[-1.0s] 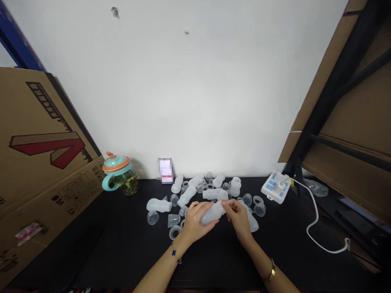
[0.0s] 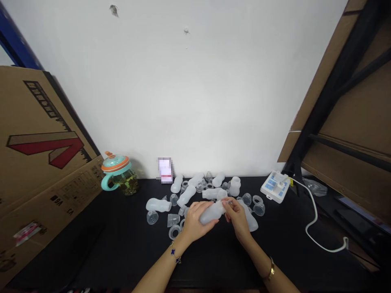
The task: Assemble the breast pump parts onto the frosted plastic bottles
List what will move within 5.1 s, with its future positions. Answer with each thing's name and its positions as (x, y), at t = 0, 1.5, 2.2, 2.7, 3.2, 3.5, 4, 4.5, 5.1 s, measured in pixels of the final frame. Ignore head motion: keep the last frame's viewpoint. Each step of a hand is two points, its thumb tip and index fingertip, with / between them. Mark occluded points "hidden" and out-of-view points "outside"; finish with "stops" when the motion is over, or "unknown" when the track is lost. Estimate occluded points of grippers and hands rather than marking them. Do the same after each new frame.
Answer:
left hand: (217, 219)/(214, 204) (217, 221)/(215, 205) (219, 228)/(219, 208) stops
right hand: (223, 201)/(221, 203) (223, 202)/(223, 203) (223, 203)/(228, 213) (224, 202)/(229, 212) (223, 202)/(230, 212) (224, 201)/(229, 212) (224, 201)/(230, 212) (224, 203)/(229, 213) (224, 205)/(230, 215)

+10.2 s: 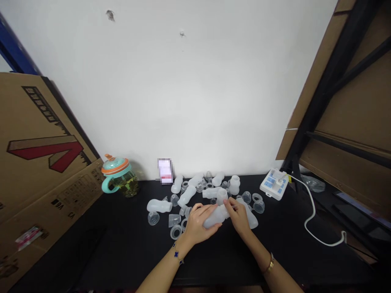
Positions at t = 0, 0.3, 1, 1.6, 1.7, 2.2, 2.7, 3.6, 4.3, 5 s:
frosted plastic bottle with nipple collar: (217, 216) (217, 216) (218, 216) (218, 215) (218, 215) (217, 216) (216, 216) (209, 207) stops
left hand: (219, 222)/(219, 205) (219, 222)/(219, 206) (219, 222)/(219, 206) (219, 222)/(219, 206) (220, 222)/(220, 206) (218, 220)/(219, 206) (218, 222)/(219, 206) (212, 212)/(206, 201) (211, 212)/(207, 200) (211, 209)/(208, 195)
right hand: (224, 200)/(231, 212) (225, 200)/(234, 212) (225, 199)/(233, 211) (226, 200)/(232, 212) (226, 200)/(232, 211) (225, 200)/(233, 211) (225, 199)/(233, 211) (215, 211)/(217, 208) (213, 212)/(211, 207) (215, 207)/(213, 205)

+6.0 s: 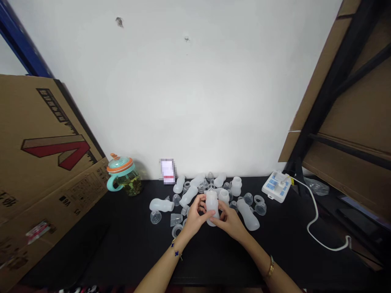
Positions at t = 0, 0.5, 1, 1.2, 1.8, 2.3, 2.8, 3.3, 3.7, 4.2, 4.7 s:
clear plastic bottle cap: (177, 199) (177, 199) (177, 199) (177, 199) hidden hidden (178, 198) (178, 193) (185, 192) (193, 192) (193, 192)
left hand: (214, 210)/(208, 197) (216, 213)/(210, 198) (207, 201)/(208, 198) (195, 196)/(197, 192) (177, 200)/(177, 193) (177, 200)/(177, 193) (178, 200)/(177, 194) (184, 190)/(179, 186) (191, 191)/(186, 188) (190, 190)/(190, 192) (189, 189)/(191, 192)

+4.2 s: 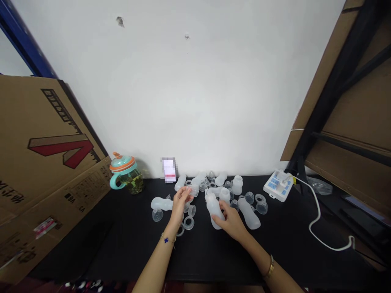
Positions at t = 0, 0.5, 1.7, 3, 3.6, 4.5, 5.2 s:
clear plastic bottle cap: (194, 190) (194, 191) (194, 190) (197, 194) (201, 195) stops
left hand: (191, 188)/(191, 190) (190, 188)/(192, 191) (190, 188)/(191, 190) (194, 190)/(193, 189) (198, 192)/(198, 192) (207, 203)/(200, 187) (205, 201)/(199, 188)

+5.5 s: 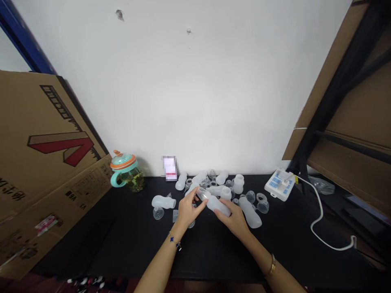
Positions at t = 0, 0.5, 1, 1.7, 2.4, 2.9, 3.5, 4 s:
right hand: (216, 210)/(216, 202) (217, 209)/(216, 201) (221, 202)/(213, 208) (216, 206)/(213, 203) (216, 207)/(212, 205) (218, 204)/(213, 204) (223, 200)/(217, 208) (224, 200)/(217, 208)

